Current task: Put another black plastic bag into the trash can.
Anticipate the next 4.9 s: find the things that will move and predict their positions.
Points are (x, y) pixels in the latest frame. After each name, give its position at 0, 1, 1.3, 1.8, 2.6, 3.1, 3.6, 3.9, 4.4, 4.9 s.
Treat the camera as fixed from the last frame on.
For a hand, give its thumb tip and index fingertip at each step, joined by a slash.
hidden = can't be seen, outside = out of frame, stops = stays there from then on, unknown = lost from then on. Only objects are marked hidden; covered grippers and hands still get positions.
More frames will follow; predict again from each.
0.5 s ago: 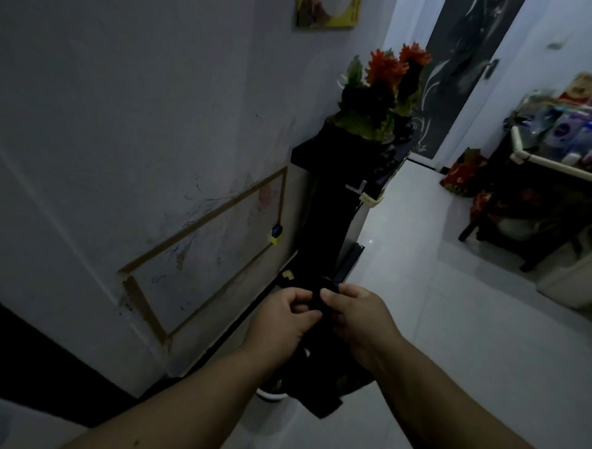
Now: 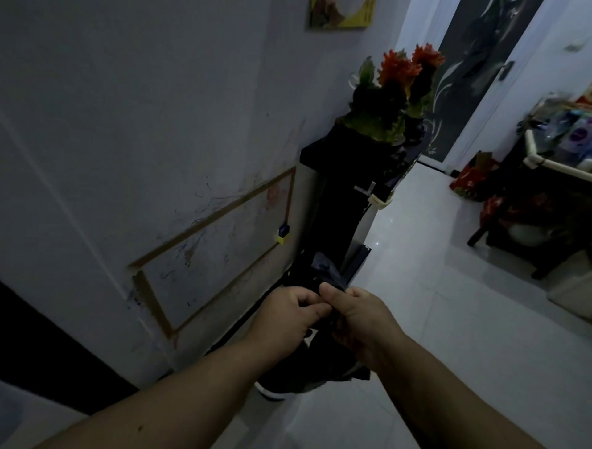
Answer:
black plastic bag: (319, 343) (318, 318) (314, 332) (308, 351) (305, 335) (334, 180) (320, 329) (297, 334) (288, 367) (293, 356)
left hand: (329, 302)/(333, 312) (199, 321)/(196, 324) (279, 333)/(262, 292) (257, 311)/(240, 311) (253, 315)/(261, 315) (303, 241)/(296, 212) (279, 315)/(273, 327) (270, 335)/(269, 343) (271, 366)/(272, 370) (274, 354)/(273, 357)
right hand: (316, 286)/(331, 301) (425, 291)/(414, 284) (361, 271)/(346, 263) (372, 324)/(370, 331) (349, 312)/(340, 304) (350, 239)/(344, 211) (347, 307)/(336, 304) (323, 324)/(313, 318) (301, 357)/(296, 357) (304, 337)/(300, 338)

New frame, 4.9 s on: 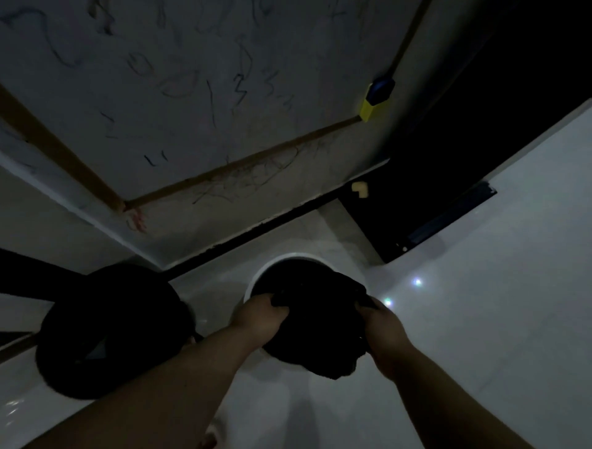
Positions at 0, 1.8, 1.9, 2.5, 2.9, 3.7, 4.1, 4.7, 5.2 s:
black plastic bag: (319, 324) (303, 292) (302, 295) (300, 310) (298, 270) (296, 265) (298, 264) (300, 266) (272, 269)
round white-rimmed trash can: (290, 296) (290, 296) (290, 296) (290, 296) (300, 263) (295, 256) (300, 255) (302, 256) (276, 259)
left hand: (285, 306)/(284, 307) (253, 260)/(255, 268) (259, 254)/(262, 246) (255, 349)/(261, 329) (270, 300)/(264, 298) (241, 278)/(246, 277) (252, 242)/(255, 243) (257, 247)/(261, 251) (233, 272)/(233, 269)
right hand: (352, 300)/(343, 299) (358, 285)/(355, 283) (366, 278)/(367, 269) (330, 365)/(338, 348) (335, 309)/(338, 306) (344, 300)/(337, 295) (345, 258)/(338, 256) (359, 255)/(348, 259) (321, 264)/(314, 252)

